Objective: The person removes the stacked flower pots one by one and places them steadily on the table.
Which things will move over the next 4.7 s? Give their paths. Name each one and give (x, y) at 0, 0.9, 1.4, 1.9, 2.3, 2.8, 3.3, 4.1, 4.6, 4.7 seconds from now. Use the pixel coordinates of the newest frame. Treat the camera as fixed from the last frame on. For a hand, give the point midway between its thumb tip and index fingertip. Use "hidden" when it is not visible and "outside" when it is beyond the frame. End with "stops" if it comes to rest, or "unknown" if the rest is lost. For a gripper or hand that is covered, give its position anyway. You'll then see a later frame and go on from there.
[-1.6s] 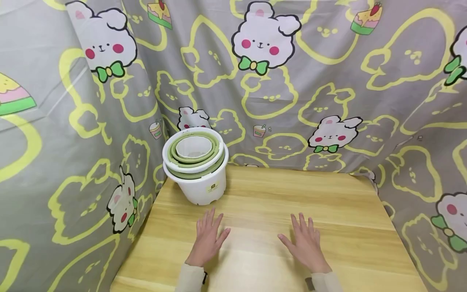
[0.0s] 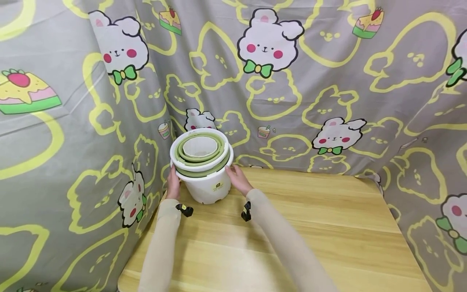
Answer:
stack of large white and green flower pots: (204, 174) (206, 174) (221, 174) (238, 173) (247, 172) stops
small white flower pot: (199, 148) (202, 147) (219, 147) (238, 147) (247, 146) stops
small green flower pot: (200, 159) (203, 158) (219, 157) (237, 156) (246, 155) (246, 155) (243, 154) stops
medium green flower pot: (201, 164) (203, 164) (219, 163) (237, 162) (246, 162) stops
left hand: (172, 164) (177, 164) (192, 159) (209, 159) (218, 159) (219, 157) (218, 155) (215, 153) stops
right hand: (228, 165) (229, 160) (247, 160) (265, 162) (273, 164) stops

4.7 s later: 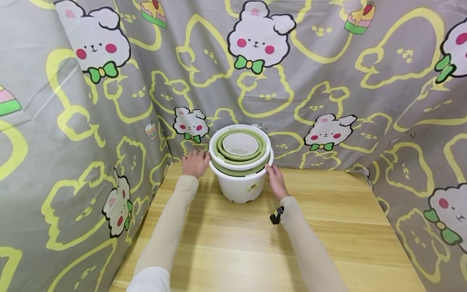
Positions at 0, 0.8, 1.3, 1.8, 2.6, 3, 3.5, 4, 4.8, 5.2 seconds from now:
small white flower pot: (240, 145) (240, 145) (240, 145) (240, 145) (240, 143) (239, 143) (241, 139) (247, 133) (279, 125) (294, 136)
right hand: (269, 163) (248, 152) (237, 159) (237, 158) (241, 152) (241, 153) (244, 149) (251, 141) (279, 133) (292, 143)

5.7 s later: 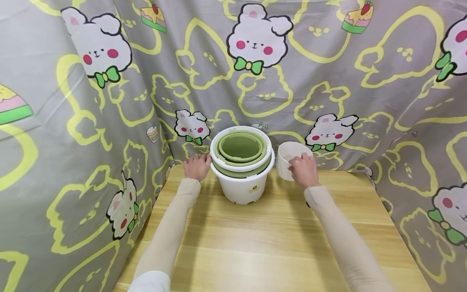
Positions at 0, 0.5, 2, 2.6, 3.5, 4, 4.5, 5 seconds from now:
small white flower pot: (292, 161) (286, 174) (282, 170) stops
right hand: (291, 166) (287, 181) (281, 166) (261, 152) (242, 161) stops

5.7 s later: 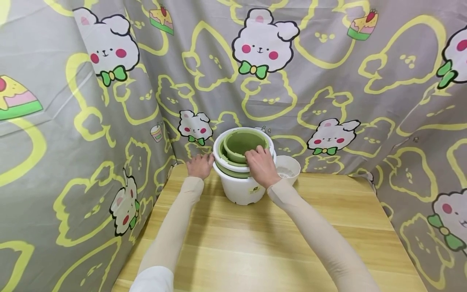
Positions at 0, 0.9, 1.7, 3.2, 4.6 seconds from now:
small green flower pot: (244, 147) (242, 145) (248, 137) (304, 133) (321, 170)
right hand: (248, 158) (249, 155) (256, 143) (311, 139) (326, 175)

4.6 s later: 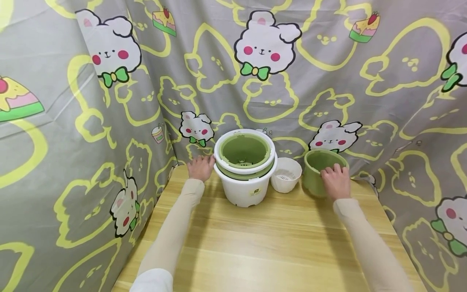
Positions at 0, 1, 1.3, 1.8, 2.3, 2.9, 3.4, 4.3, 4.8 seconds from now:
right hand: (327, 177) (323, 184) (322, 185) (316, 181) (292, 166) (255, 164) (245, 170) (242, 171) (241, 169)

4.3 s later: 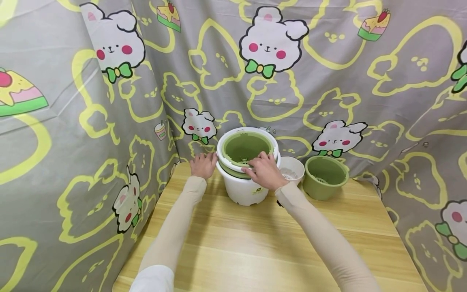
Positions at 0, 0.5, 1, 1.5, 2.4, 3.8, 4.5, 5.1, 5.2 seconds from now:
medium green flower pot: (247, 149) (247, 148) (248, 147) (249, 147) (247, 144) (261, 129) (281, 132) (293, 139) (295, 140)
right hand: (245, 170) (244, 168) (243, 168) (253, 161) (256, 155) (275, 139) (293, 141) (308, 148) (310, 150)

